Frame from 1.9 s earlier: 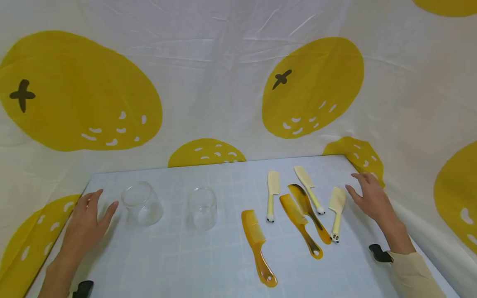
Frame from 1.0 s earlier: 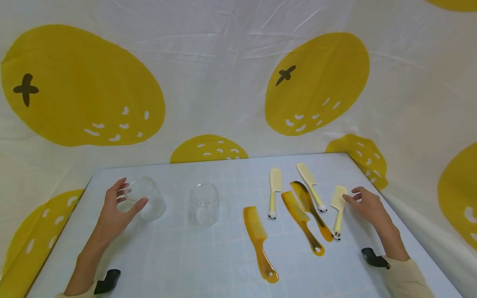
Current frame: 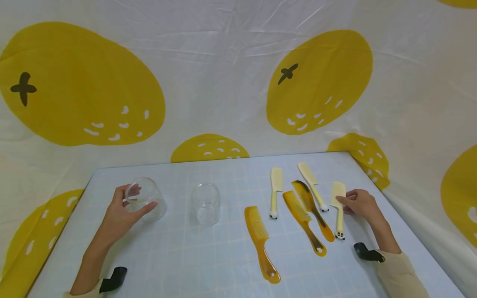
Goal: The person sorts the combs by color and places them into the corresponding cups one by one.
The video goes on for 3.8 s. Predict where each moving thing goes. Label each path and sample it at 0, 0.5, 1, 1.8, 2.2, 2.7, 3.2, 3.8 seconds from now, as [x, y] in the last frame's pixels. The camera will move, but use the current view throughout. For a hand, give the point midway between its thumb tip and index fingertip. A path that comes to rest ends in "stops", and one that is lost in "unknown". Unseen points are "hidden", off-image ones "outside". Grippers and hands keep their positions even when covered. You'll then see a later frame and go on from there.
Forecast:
cream comb with panda handle: [339, 209] [337, 203] [334, 193] [317, 180] [302, 174] [282, 167] [263, 164] [239, 162]
right hand: [345, 200] [343, 191] [338, 179] [323, 165] [308, 162] [288, 157] [270, 154] [247, 153]

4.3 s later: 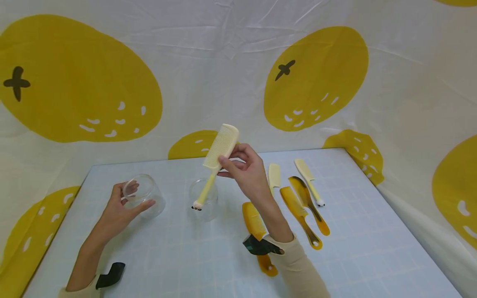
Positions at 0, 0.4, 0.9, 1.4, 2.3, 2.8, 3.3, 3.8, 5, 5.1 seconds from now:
cream comb with panda handle: [215, 167] [201, 170] [187, 167] [177, 157] [152, 164] [144, 175] [140, 183] [146, 182] stops
right hand: [221, 156] [208, 159] [193, 157] [184, 151] [156, 157] [145, 166] [138, 176] [146, 173] [164, 166] [169, 165]

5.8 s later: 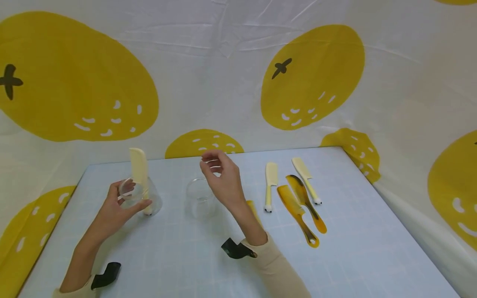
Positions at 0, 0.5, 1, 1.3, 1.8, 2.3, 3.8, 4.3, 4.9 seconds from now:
cream comb with panda handle: [270, 186] [270, 186] [270, 186] [270, 186] [270, 186] [270, 185] [274, 183] [281, 183] [278, 178]
right hand: [199, 160] [223, 159] [244, 161] [252, 162] [261, 165] [266, 171] [272, 178] [277, 179] [276, 172]

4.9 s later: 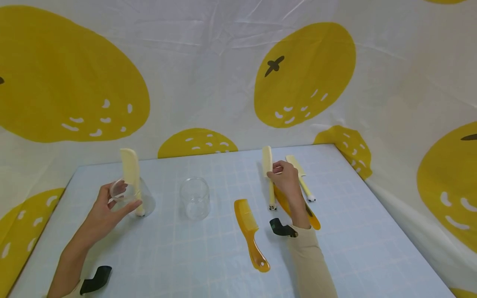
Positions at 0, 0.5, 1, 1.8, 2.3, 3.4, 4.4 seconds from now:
cream comb with panda handle: [269, 177] [266, 172] [252, 172] [233, 175] [206, 184] [177, 169] [158, 158]
right hand: [270, 171] [266, 167] [252, 169] [232, 173] [206, 182] [177, 169] [156, 160]

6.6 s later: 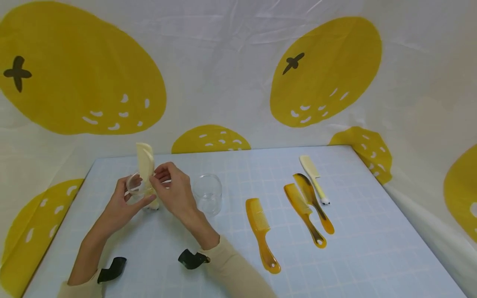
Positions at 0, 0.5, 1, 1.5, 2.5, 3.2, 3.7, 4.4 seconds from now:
right hand: [150, 175] [151, 175] [166, 175] [203, 166] [256, 159] [286, 162] [303, 168] [318, 177]

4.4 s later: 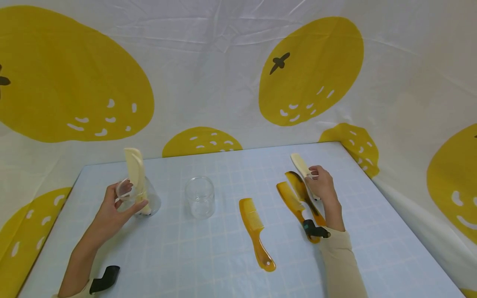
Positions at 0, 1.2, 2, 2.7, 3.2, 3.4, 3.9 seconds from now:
cream comb with panda handle: [306, 175] [314, 175] [315, 163] [303, 159] [288, 160] [281, 162] [260, 172]
right hand: [309, 174] [314, 175] [316, 160] [303, 156] [288, 158] [281, 160] [260, 171]

